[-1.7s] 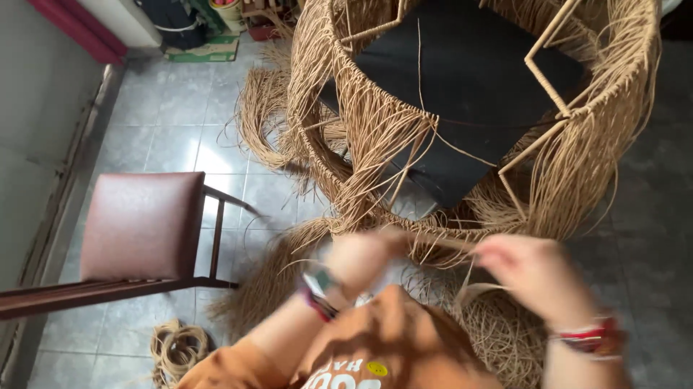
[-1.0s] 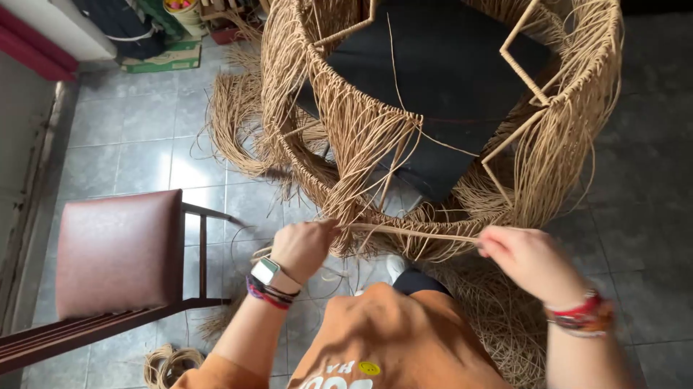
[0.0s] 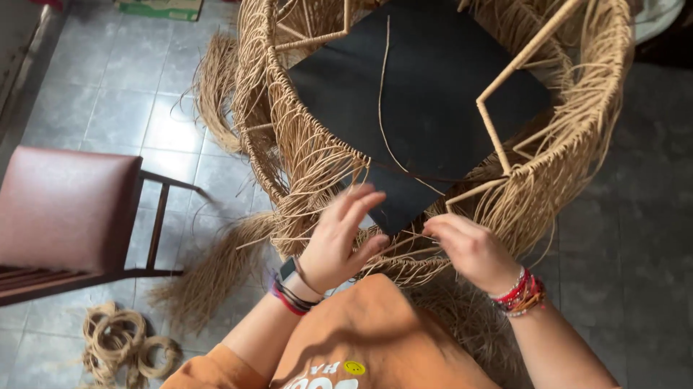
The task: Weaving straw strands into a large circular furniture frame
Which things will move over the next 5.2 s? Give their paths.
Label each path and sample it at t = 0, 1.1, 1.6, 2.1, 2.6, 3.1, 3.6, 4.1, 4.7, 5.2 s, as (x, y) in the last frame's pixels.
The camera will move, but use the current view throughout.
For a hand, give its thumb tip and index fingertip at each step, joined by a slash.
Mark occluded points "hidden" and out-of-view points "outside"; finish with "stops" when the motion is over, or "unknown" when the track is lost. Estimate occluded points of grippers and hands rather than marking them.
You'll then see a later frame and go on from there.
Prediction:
tan straw strand: (406, 240) (428, 197) (418, 200) (409, 215) (398, 206) (399, 206) (394, 207) (390, 207) (386, 204) (385, 197)
left hand: (381, 239)/(383, 204) (421, 194)/(415, 196) (419, 237)/(418, 232) (429, 259)/(434, 264) (408, 244)/(416, 254) (415, 257)/(410, 270) (410, 258)/(413, 266) (393, 277)/(389, 275) (379, 278)/(377, 283) (387, 241)/(387, 250)
right hand: (439, 233)/(426, 233) (425, 219)/(427, 213) (430, 211)/(421, 218) (413, 208)/(408, 210) (404, 212)/(396, 208) (404, 211)/(396, 208) (400, 212)/(391, 209) (398, 212)/(389, 207) (397, 209)/(389, 204) (392, 209)/(383, 205)

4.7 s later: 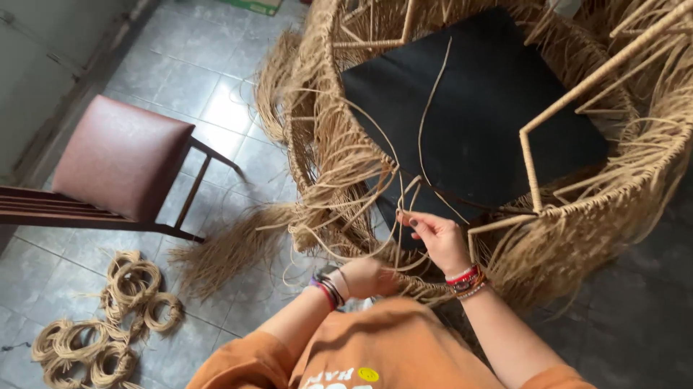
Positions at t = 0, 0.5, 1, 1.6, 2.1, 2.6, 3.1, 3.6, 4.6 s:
tan straw strand: (401, 212) (401, 204) (392, 196) (399, 190) (403, 182) (403, 178) (390, 192) (335, 194) hidden
left hand: (378, 283)/(375, 288) (393, 248)/(392, 257) (353, 273)/(347, 269) (384, 187)/(396, 193) (374, 107)/(374, 136) (373, 85)/(371, 110) (364, 201)/(366, 228) (259, 199)/(267, 210) (394, 376)/(395, 370)
right hand: (409, 218)/(402, 211) (405, 216)/(397, 210) (399, 206)/(388, 205) (402, 205)/(398, 223) (410, 210)/(398, 212) (402, 230)/(392, 233) (403, 194)/(404, 196) (398, 174)/(394, 157) (396, 384)/(418, 372)

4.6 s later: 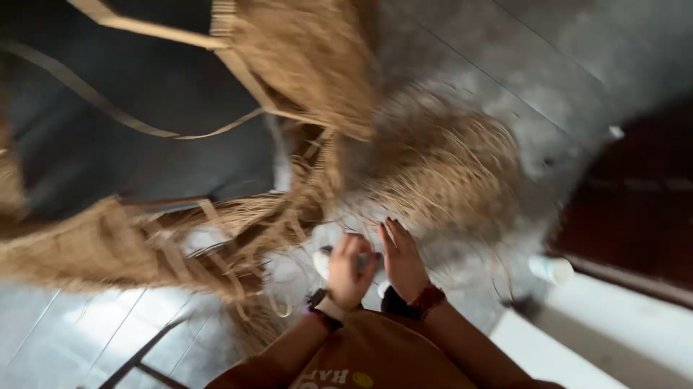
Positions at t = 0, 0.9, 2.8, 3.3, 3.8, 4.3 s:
tan straw strand: hidden hidden (664, 166) (645, 214) (622, 186) (595, 197)
left hand: (371, 255)/(366, 253) (391, 190)/(392, 181) (677, 212)/outside (645, 324)/(640, 304) (603, 201)/(610, 197) (591, 211)/(611, 216)
right hand: (386, 249)/(378, 225) (409, 173)/(412, 166) (671, 304)/(641, 287) (649, 242)/(628, 236) (663, 324)/(642, 320) (630, 304)/(620, 312)

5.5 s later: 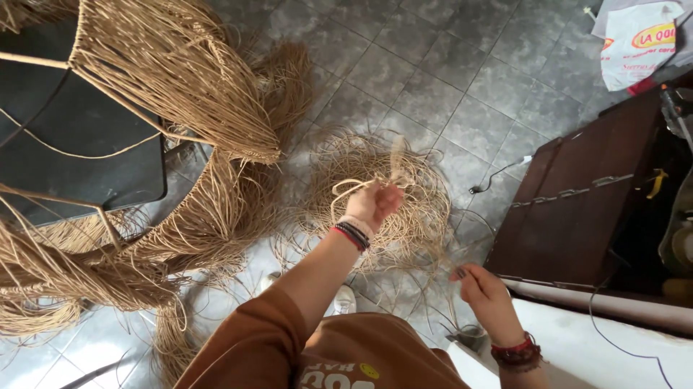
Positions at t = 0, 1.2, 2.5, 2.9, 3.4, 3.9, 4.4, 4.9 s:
tan straw strand: (381, 180) (398, 176) (360, 206) (329, 247) (330, 231) (300, 263) (190, 265) (82, 262)
left hand: (378, 180)/(389, 183) (379, 214)/(395, 226) (349, 252)/(356, 251) (327, 250)/(342, 250) (210, 240)/(195, 219) (298, 281)/(264, 235) (140, 314)/(124, 272) (56, 296)/(36, 250)
right hand: (464, 280)/(451, 282) (413, 220)/(410, 216) (363, 218)/(343, 228) (338, 256)/(342, 284) (409, 238)/(409, 251) (302, 258)/(310, 263) (247, 238)/(248, 241) (125, 237)/(133, 236)

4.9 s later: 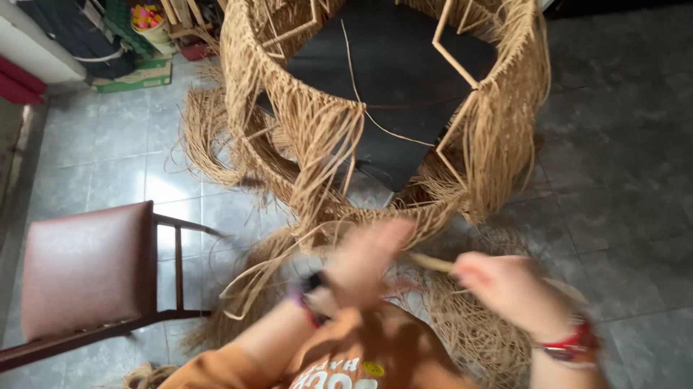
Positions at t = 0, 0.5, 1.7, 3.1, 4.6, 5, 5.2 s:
tan straw strand: (424, 260) (405, 223) (393, 149) (400, 109) (418, 134) (419, 136) (418, 130)
left hand: (395, 270)/(406, 225) (400, 234)/(404, 186) (313, 165)/(312, 175) (401, 128)/(398, 104) (416, 154)/(427, 161) (446, 177)/(454, 175) (457, 163)/(464, 170)
right hand: (471, 274)/(468, 273) (429, 219)/(430, 223) (479, 135)/(481, 143) (414, 101)/(409, 92) (421, 130)/(421, 130) (419, 128)/(418, 127) (421, 129)/(416, 131)

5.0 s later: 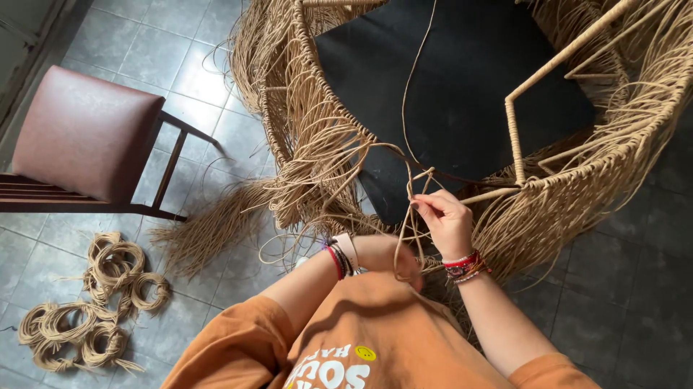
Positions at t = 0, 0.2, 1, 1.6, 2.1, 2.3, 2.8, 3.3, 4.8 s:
tan straw strand: (410, 205) (410, 202) (407, 195) (402, 190) (399, 191) (396, 188) (396, 186) (394, 181) (401, 166)
left hand: (413, 266)/(425, 267) (428, 266)/(431, 277) (411, 227)/(419, 231) (401, 230)/(407, 225) (392, 239)/(395, 241) (389, 224)/(399, 226) (383, 236)/(390, 244) (391, 222)/(403, 223) (376, 128)/(374, 156)
right hand: (414, 199)/(413, 197) (414, 202)/(408, 201) (417, 196)/(394, 189) (414, 191)/(387, 184) (395, 205)/(384, 185) (397, 199)/(384, 184) (395, 197)/(380, 184) (393, 194)/(378, 184) (406, 194)/(401, 184)

